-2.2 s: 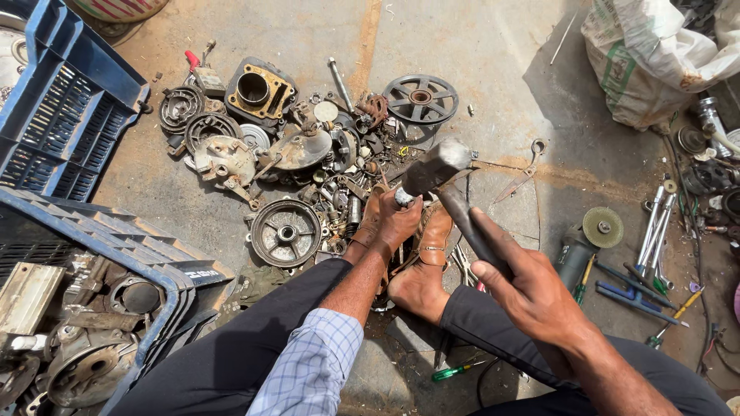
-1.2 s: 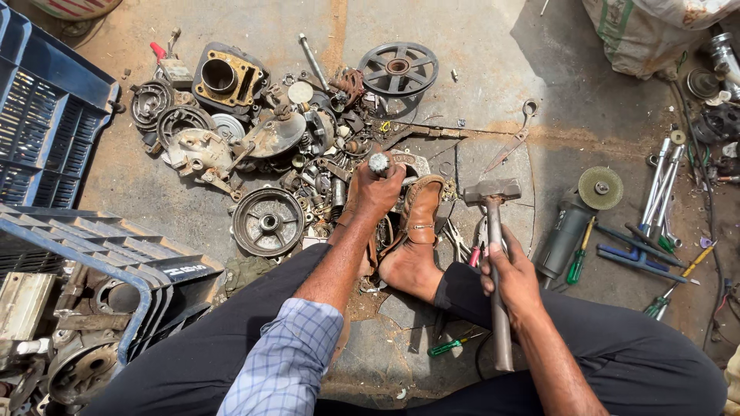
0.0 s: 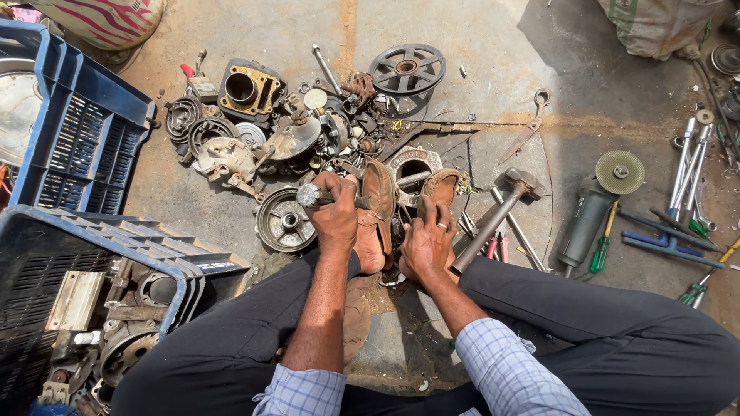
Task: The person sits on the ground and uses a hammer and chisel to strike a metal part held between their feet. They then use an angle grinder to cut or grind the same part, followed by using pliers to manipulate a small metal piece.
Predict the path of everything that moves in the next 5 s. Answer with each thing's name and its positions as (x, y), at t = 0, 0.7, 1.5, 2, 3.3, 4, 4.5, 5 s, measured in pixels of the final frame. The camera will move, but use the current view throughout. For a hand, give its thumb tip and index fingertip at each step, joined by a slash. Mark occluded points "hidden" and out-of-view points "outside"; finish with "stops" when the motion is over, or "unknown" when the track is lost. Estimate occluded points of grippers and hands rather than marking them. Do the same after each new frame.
steel chisel with mushroomed head: (327, 199) (320, 202) (325, 201) (334, 201) (376, 163) (389, 160) (387, 158) (391, 163)
rusty jointed metal lever: (404, 215) (398, 218) (390, 216) (394, 212) (404, 192) (417, 190) (422, 191) (438, 191)
left hand: (350, 181)/(340, 201) (344, 182)/(332, 204) (347, 184)/(336, 204) (357, 183)/(347, 204) (397, 159)/(398, 156) (409, 156)/(406, 162) (411, 155)/(403, 157) (413, 163)/(408, 153)
right hand: (407, 229)/(416, 226) (427, 217)/(420, 217) (400, 220)/(413, 212) (399, 217)/(407, 218) (398, 218)/(401, 215) (396, 216)/(401, 217) (396, 220)/(402, 214) (431, 214)/(448, 200)

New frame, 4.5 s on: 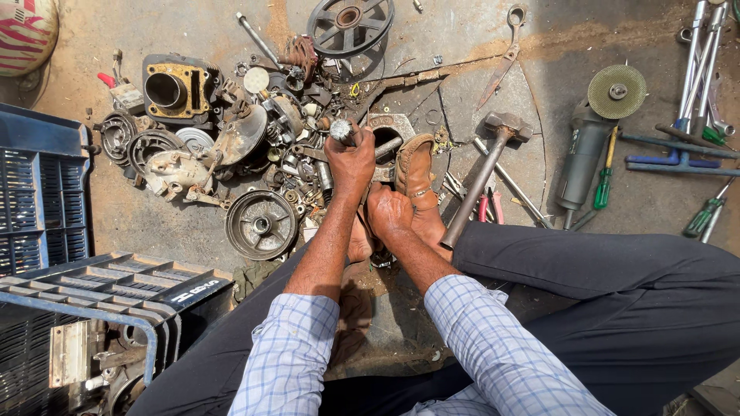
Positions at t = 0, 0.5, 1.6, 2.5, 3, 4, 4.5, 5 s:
steel sledge hammer: (486, 169) (486, 169) (424, 160) (435, 154) (420, 170) (483, 159) (474, 138) (474, 138)
steel chisel with mushroomed head: (345, 134) (351, 139) (362, 144) (368, 146) (374, 168) (243, 259) (271, 260) (288, 234)
rusty jointed metal lever: (380, 176) (388, 184) (388, 184) (388, 184) (388, 184) (388, 184) (374, 169) (359, 162)
left hand: (371, 125)/(363, 129) (376, 132)/(367, 122) (383, 135)/(379, 141) (386, 136)/(385, 140) (396, 160)/(391, 159) (290, 217)/(273, 255) (308, 227)/(295, 258) (322, 202)/(310, 232)
right hand: (373, 198)/(378, 189) (406, 187)/(422, 168) (436, 224)/(447, 167) (445, 216)/(446, 152) (435, 218)/(429, 160) (455, 145)/(465, 125) (385, 143)/(372, 139) (380, 137)/(383, 138)

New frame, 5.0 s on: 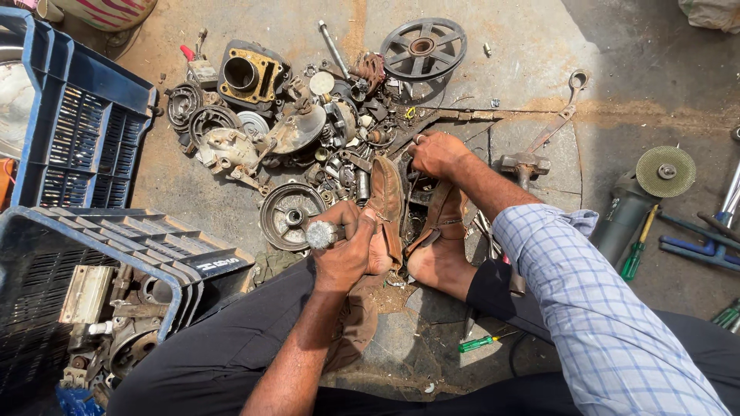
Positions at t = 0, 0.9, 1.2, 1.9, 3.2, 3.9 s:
steel sledge hammer: (523, 180) (523, 180) (523, 180) (523, 180) (498, 198) (500, 198)
steel chisel with mushroomed head: (332, 233) (363, 200) (349, 242) (333, 283) (381, 159) (407, 142)
left hand: (370, 211)/(353, 236) (392, 190)/(383, 204) (376, 222)/(367, 243) (363, 250)/(351, 282) (407, 151)/(403, 162) (429, 143)/(422, 149)
right hand: (425, 163)/(427, 165) (436, 157)/(425, 144) (438, 153)/(443, 139) (419, 149)/(443, 126) (484, 197)/(515, 207) (468, 209)/(469, 215)

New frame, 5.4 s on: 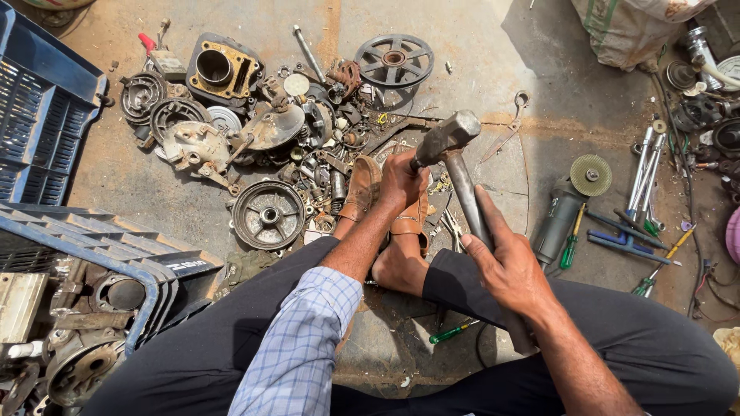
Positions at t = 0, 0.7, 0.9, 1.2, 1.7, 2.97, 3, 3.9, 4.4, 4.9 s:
steel sledge hammer: (465, 194) (475, 182) (556, 147) (504, 187) (488, 182) (579, 179) (590, 166) (465, 196) (507, 214) (537, 267)
steel chisel with mushroomed head: (414, 165) (408, 164) (410, 165) (410, 166) (404, 174) (399, 166) (400, 166) (408, 171) (366, 146) (330, 207)
left hand: (425, 163)/(421, 166) (420, 166)/(414, 171) (419, 165)/(414, 172) (422, 164)/(418, 158) (421, 167)/(418, 156) (415, 167)/(411, 167) (415, 167)/(411, 167) (418, 166)/(417, 166) (385, 147)/(393, 138) (355, 187)/(345, 205)
right hand: (466, 235)/(484, 183) (505, 241)/(517, 187) (518, 227)/(553, 173) (518, 243)/(534, 195) (510, 240)/(517, 188) (589, 243)/(554, 221) (580, 237)/(549, 217) (473, 216)/(472, 229) (499, 235)/(487, 247) (511, 248)/(516, 270)

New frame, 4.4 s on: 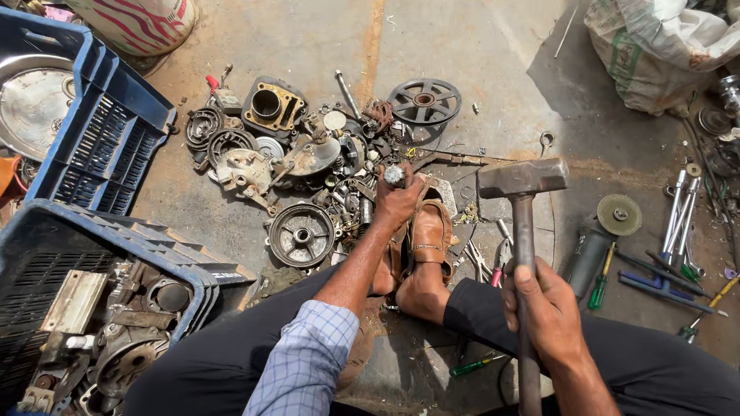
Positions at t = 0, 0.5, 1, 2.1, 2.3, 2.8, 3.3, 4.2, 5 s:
steel sledge hammer: (525, 245) (549, 289) (488, 296) (472, 275) stops
steel chisel with mushroomed head: (395, 178) (359, 231) (415, 244) (302, 241) (254, 256) (257, 265) (259, 269) (322, 248) (315, 236)
rusty jointed metal lever: hidden (429, 215) (429, 215) (429, 215) (416, 219) (429, 232) (440, 222) (433, 279) (430, 290)
left hand: (413, 180)/(421, 172) (383, 214)/(373, 230) (472, 216)/(435, 257) (356, 229)/(317, 257) (314, 241)/(275, 272) (312, 253)/(272, 285) (307, 256)/(269, 287) (368, 244)/(358, 237) (357, 225)/(357, 235)
right hand: (519, 266)/(507, 278) (531, 281)/(537, 303) (470, 284)/(473, 286) (422, 253)/(433, 245) (401, 243)/(407, 244) (423, 251)/(414, 254) (431, 247)/(419, 252) (421, 272)/(410, 267) (399, 304)/(409, 300)

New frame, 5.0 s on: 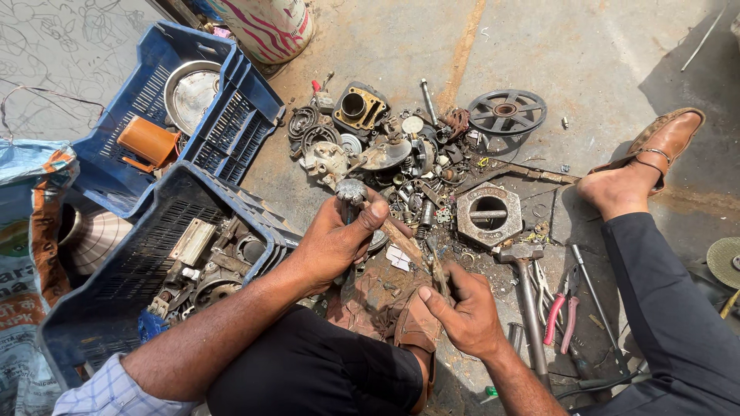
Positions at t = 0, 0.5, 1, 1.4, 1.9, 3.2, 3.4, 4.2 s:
steel chisel with mushroomed head: (350, 208) (349, 201) (345, 199) (350, 209) (344, 204) (352, 217) (353, 216) (360, 224)
rusty jointed metal lever: (419, 257) (415, 245) (411, 243) (411, 249) (414, 254) (441, 255) (440, 259) (444, 271)
left hand: (384, 204)/(389, 216) (384, 196)/(376, 221) (377, 194)/(369, 213) (386, 205)/(381, 214) (384, 205)/(390, 210) (386, 211)/(387, 218) (389, 213)/(387, 221) (403, 231)/(404, 232)
right hand: (424, 291)/(436, 292) (427, 279)/(425, 286) (436, 271)/(407, 274) (443, 273)/(413, 298) (438, 294)/(423, 310) (440, 295)/(425, 280) (439, 303)/(423, 297) (427, 293)/(420, 298)

